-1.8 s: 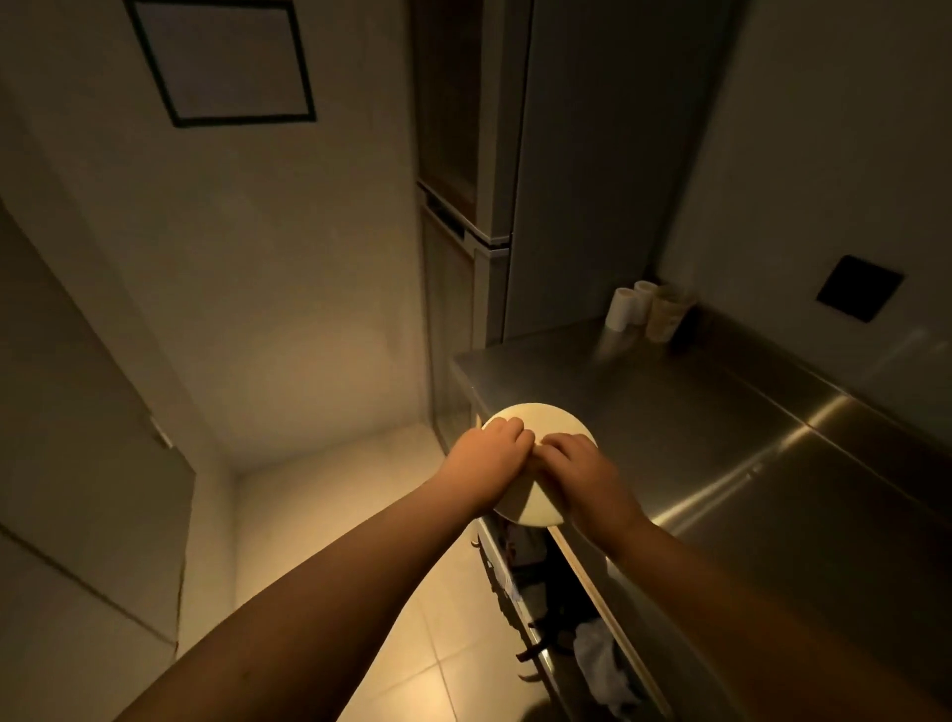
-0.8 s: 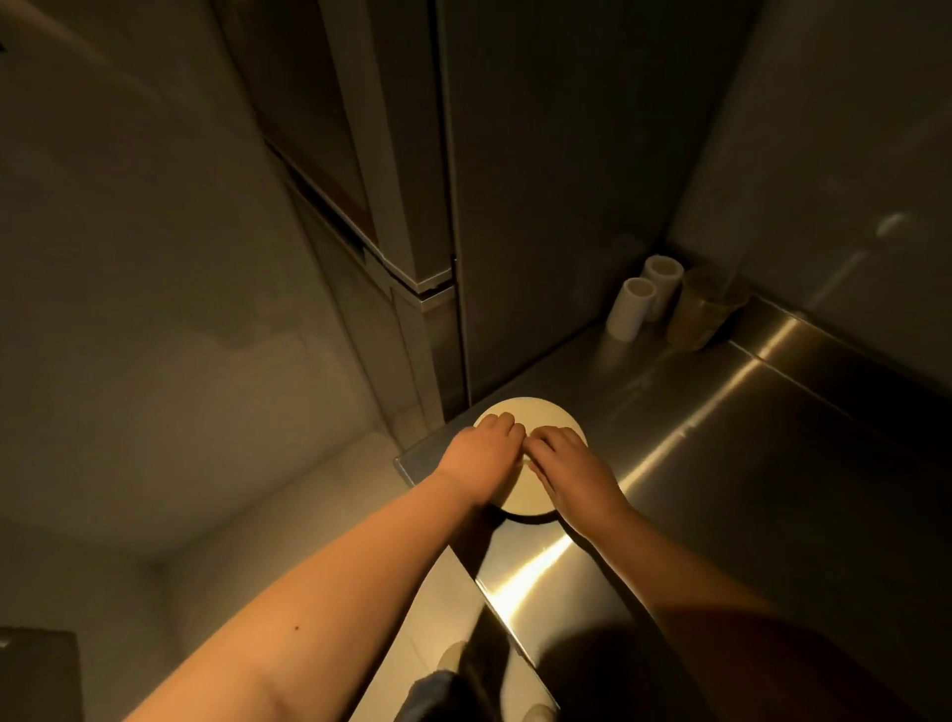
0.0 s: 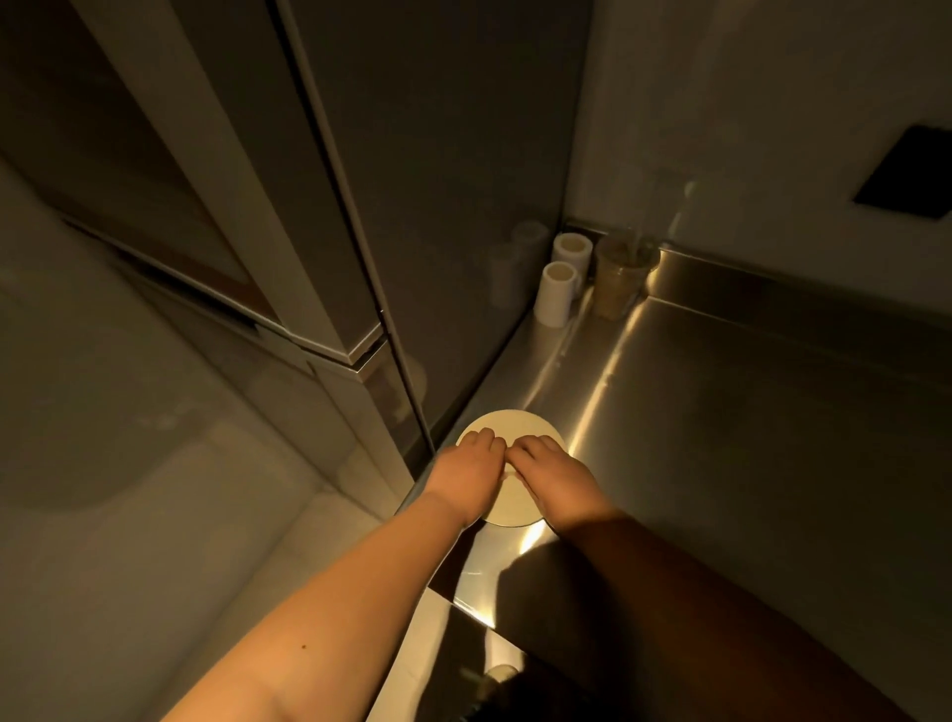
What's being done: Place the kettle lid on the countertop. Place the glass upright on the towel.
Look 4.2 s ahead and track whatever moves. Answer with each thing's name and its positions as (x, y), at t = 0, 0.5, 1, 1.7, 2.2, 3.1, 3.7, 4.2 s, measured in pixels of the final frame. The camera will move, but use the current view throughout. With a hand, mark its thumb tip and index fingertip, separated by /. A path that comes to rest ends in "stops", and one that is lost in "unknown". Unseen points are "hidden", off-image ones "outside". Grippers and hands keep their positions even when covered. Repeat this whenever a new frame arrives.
left hand: (500, 462)/(501, 443) (504, 473)/(509, 442) (671, 595)/(673, 536) outside outside unknown
right hand: (524, 473)/(502, 444) (537, 484)/(514, 446) (705, 593)/(698, 547) outside outside unknown

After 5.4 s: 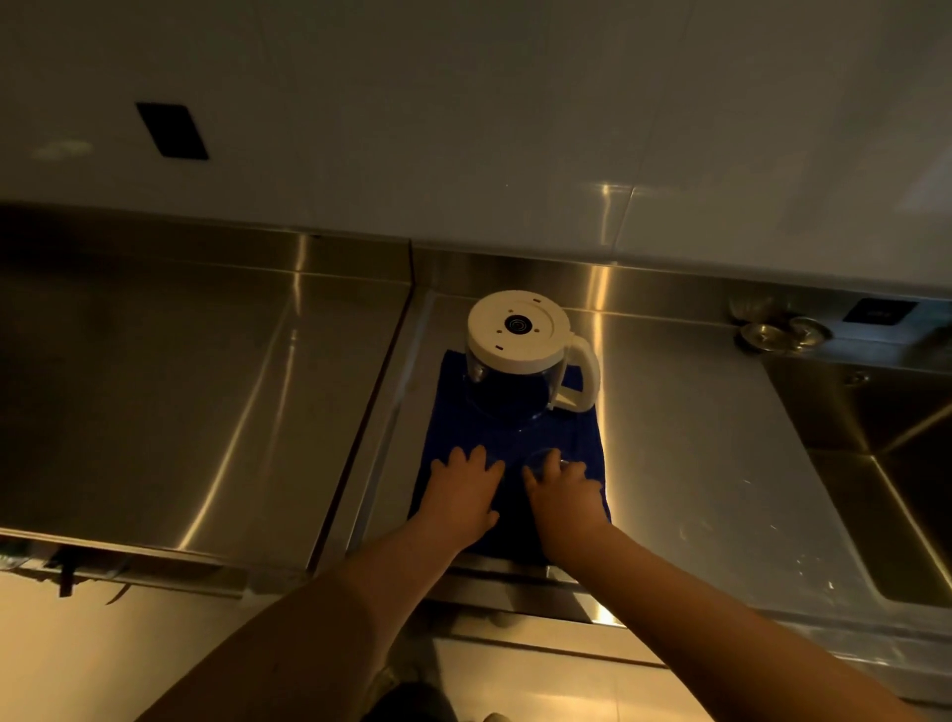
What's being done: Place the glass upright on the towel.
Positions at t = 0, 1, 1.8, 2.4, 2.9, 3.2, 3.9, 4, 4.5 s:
clear drinking glass with white sticker: hidden (453, 494) (455, 484) (449, 485) (460, 472) (487, 454) (471, 462) stops
plain clear drinking glass: (552, 479) (561, 480) (568, 482) (575, 491) (581, 498) (572, 487) (552, 460) stops
left hand: (494, 506)/(498, 453) (487, 517)/(501, 457) (484, 513)/(502, 456) (491, 506)/(491, 461) (494, 490)/(488, 463) (502, 479)/(497, 449) (497, 484)/(492, 456) (494, 484)/(488, 463) (490, 480)/(484, 468)
right hand: (549, 523)/(529, 456) (559, 527)/(531, 457) (553, 518)/(529, 437) (537, 514)/(526, 455) (528, 499)/(523, 466) (527, 485)/(525, 459) stops

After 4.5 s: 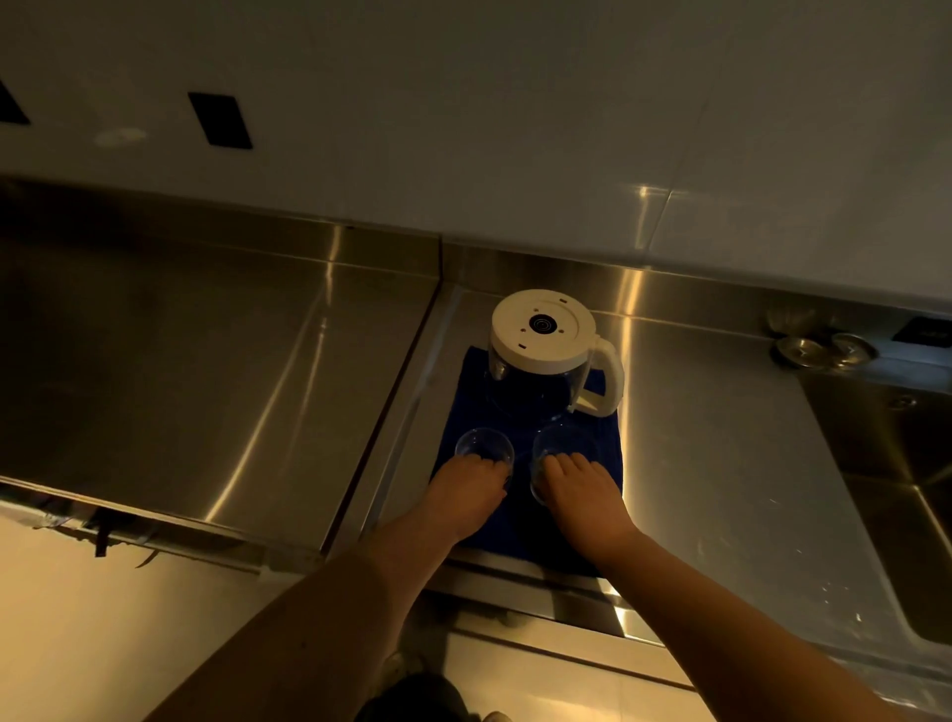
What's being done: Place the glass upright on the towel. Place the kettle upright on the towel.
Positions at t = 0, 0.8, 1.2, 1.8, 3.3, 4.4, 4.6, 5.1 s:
glass kettle with cream base and handle: (540, 354) (540, 354) (540, 354) (540, 337) (549, 329) (554, 335) (553, 336) (555, 319)
left hand: (504, 478)/(499, 465) (498, 477)/(502, 461) (526, 410)/(525, 368) (539, 374)/(546, 319) (522, 339)/(536, 304) (542, 348)/(545, 316) (542, 349)/(546, 315) (549, 345)/(545, 296)
right hand: (534, 483)/(537, 463) (533, 488)/(533, 470) (556, 422)/(563, 395) (563, 400)/(551, 338) (582, 388)/(561, 332) (618, 389)/(580, 394) (618, 391)/(599, 399) (602, 367)/(572, 367)

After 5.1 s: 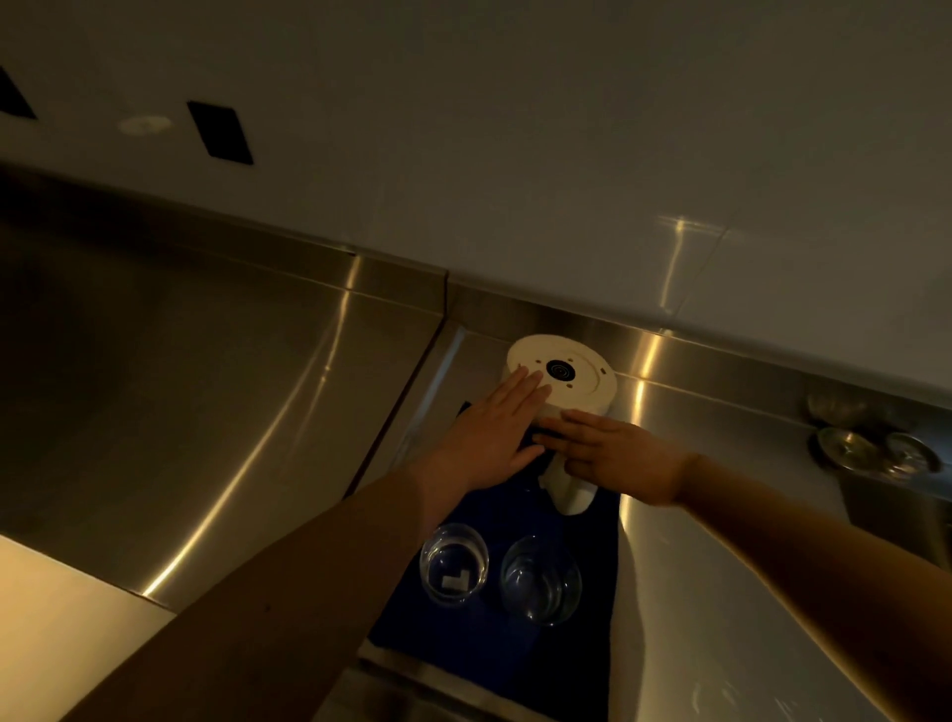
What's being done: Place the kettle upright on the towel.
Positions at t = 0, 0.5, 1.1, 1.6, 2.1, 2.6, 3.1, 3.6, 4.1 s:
glass kettle with cream base and handle: (555, 405) (578, 390) (605, 390) (618, 395) (563, 384) (533, 421) (550, 415) (561, 426) (568, 430)
left hand: (543, 441)/(545, 379) (585, 458)/(572, 371) (593, 471)/(585, 395) (575, 447)/(608, 402) (524, 424)/(560, 379) (498, 445)/(537, 408) (507, 439)/(552, 407) (519, 452)/(538, 448) (508, 444)/(548, 425)
right hand: (605, 465)/(570, 461) (607, 468)/(578, 448) (623, 460)/(599, 424) (640, 450)/(614, 411) (582, 440)/(564, 391) (547, 476)/(537, 411) (515, 477)/(533, 386) (508, 474)/(513, 364) (516, 468)/(529, 361)

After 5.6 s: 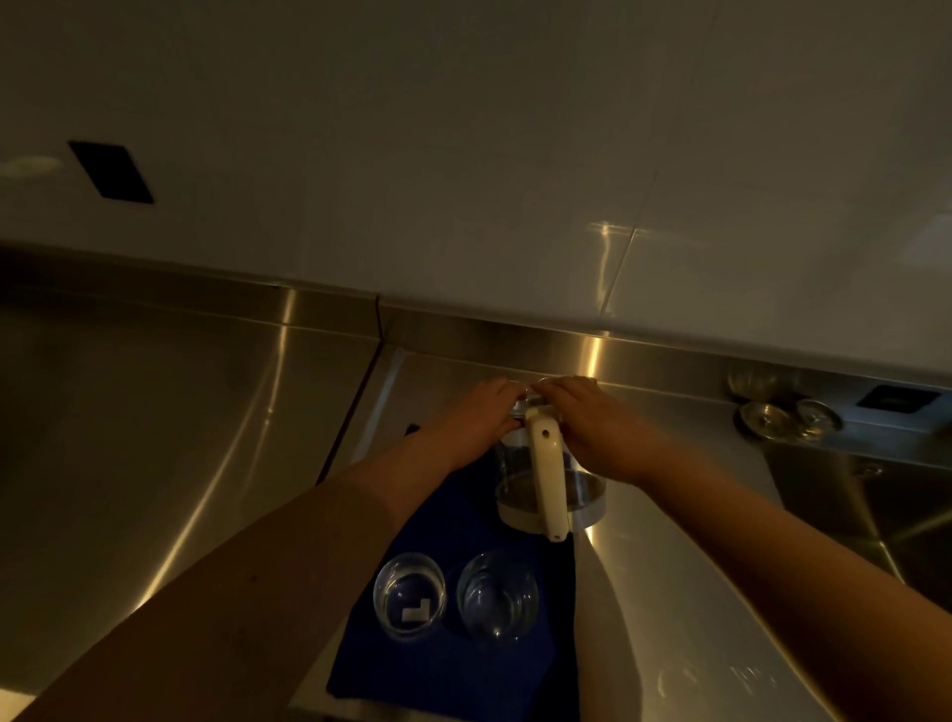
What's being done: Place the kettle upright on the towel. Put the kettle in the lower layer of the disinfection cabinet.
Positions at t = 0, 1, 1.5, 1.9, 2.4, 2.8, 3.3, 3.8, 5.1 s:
glass kettle with cream base and handle: (547, 454) (491, 428) (490, 430) (486, 431) (482, 431) (487, 431) (493, 429) (486, 434) (488, 439)
left hand: (527, 419)/(529, 387) (470, 448)/(483, 431) (456, 478)/(487, 444) (458, 475)/(481, 429) (453, 474)/(479, 428) (455, 467)/(481, 426) (472, 483)/(502, 436) (471, 470)/(503, 435) (459, 497)/(482, 444)
right hand: (546, 435)/(532, 381) (509, 458)/(500, 438) (514, 494)/(495, 457) (475, 507)/(485, 443) (473, 506)/(479, 448) (513, 475)/(506, 458) (540, 481)/(519, 455) (535, 488)/(510, 458) (501, 488)/(494, 467)

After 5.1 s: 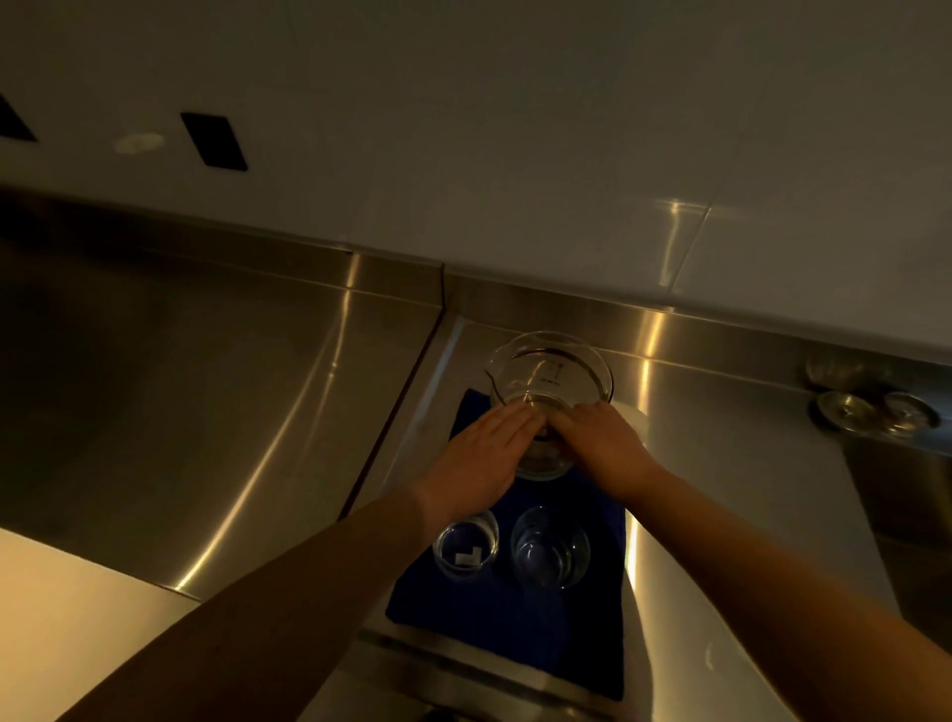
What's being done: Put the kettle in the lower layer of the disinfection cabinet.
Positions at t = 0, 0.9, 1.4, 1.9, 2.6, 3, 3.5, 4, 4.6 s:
glass kettle with cream base and handle: (547, 399) (547, 405) (548, 405) (549, 406) (550, 404) (552, 404) (491, 400) (243, 401) outside
clear drinking glass with white sticker: (466, 543) (466, 543) (463, 554) (463, 555) (466, 567) (465, 560) (404, 564) (184, 578) outside
plain clear drinking glass: (550, 548) (550, 548) (549, 552) (539, 546) (521, 509) (494, 479) (423, 481) (146, 489) outside
left hand: (517, 450)/(542, 402) (452, 562)/(508, 545) (493, 550)/(519, 549) (509, 563)/(506, 544) (474, 530)/(501, 508) (462, 525)/(484, 493) (405, 519)/(418, 496) (140, 531)/(175, 493) outside
right hand: (557, 448)/(551, 428) (568, 461)/(551, 420) (571, 456)/(551, 417) (566, 456)/(549, 420) (551, 437)/(553, 433) (550, 452)/(549, 438) (503, 461)/(497, 443) (276, 463)/(248, 448) outside

